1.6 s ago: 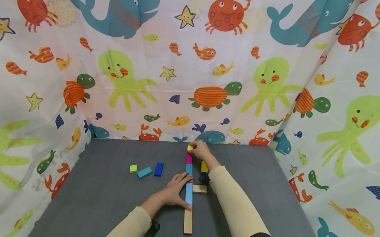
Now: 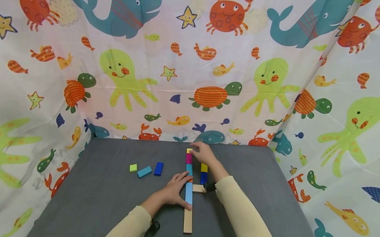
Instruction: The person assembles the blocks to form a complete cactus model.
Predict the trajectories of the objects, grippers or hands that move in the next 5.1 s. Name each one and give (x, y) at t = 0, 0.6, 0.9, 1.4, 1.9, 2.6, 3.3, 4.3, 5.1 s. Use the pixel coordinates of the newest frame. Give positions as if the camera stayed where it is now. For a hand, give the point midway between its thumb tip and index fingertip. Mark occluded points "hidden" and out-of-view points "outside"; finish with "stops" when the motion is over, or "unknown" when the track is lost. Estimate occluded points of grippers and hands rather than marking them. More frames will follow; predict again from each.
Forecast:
dark blue rectangular block: (159, 169) (159, 169) (159, 169) (159, 169) (159, 169) (159, 169) hidden (161, 167) (170, 168)
right hand: (191, 148) (196, 157) (198, 161) (203, 169) (203, 176) stops

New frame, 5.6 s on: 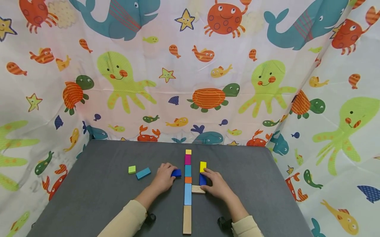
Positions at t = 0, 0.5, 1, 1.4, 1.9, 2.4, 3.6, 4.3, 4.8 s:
teal rectangular block: (143, 173) (143, 173) (143, 173) (143, 173) (143, 173) hidden (145, 175) (146, 172) (155, 168)
left hand: (179, 171) (182, 174) (183, 174) (181, 174) (172, 169) (161, 167) (148, 174) (151, 171) (158, 167)

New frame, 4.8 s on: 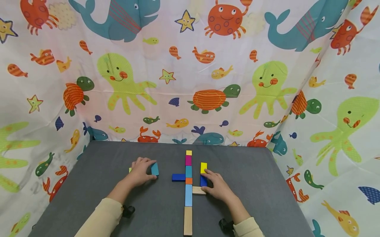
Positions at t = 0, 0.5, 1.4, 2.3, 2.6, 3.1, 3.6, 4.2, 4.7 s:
teal rectangular block: (155, 170) (162, 167) (174, 166) stops
left hand: (159, 168) (165, 166) (177, 164) (178, 165) (178, 166) (178, 166) (176, 165) (162, 163) (146, 162)

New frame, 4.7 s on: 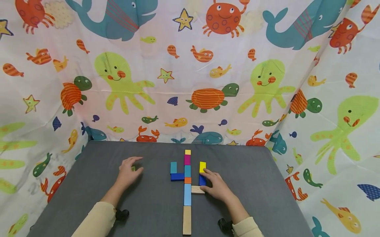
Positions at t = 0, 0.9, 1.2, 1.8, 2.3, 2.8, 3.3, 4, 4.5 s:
lime green cube: (133, 169) (132, 170) (132, 170) (138, 165) (148, 161) (155, 159) (164, 158) (171, 158) (173, 158)
left hand: (145, 161) (135, 168) (136, 169) (143, 164) (152, 160) (159, 158) (168, 157) (174, 157) (176, 157)

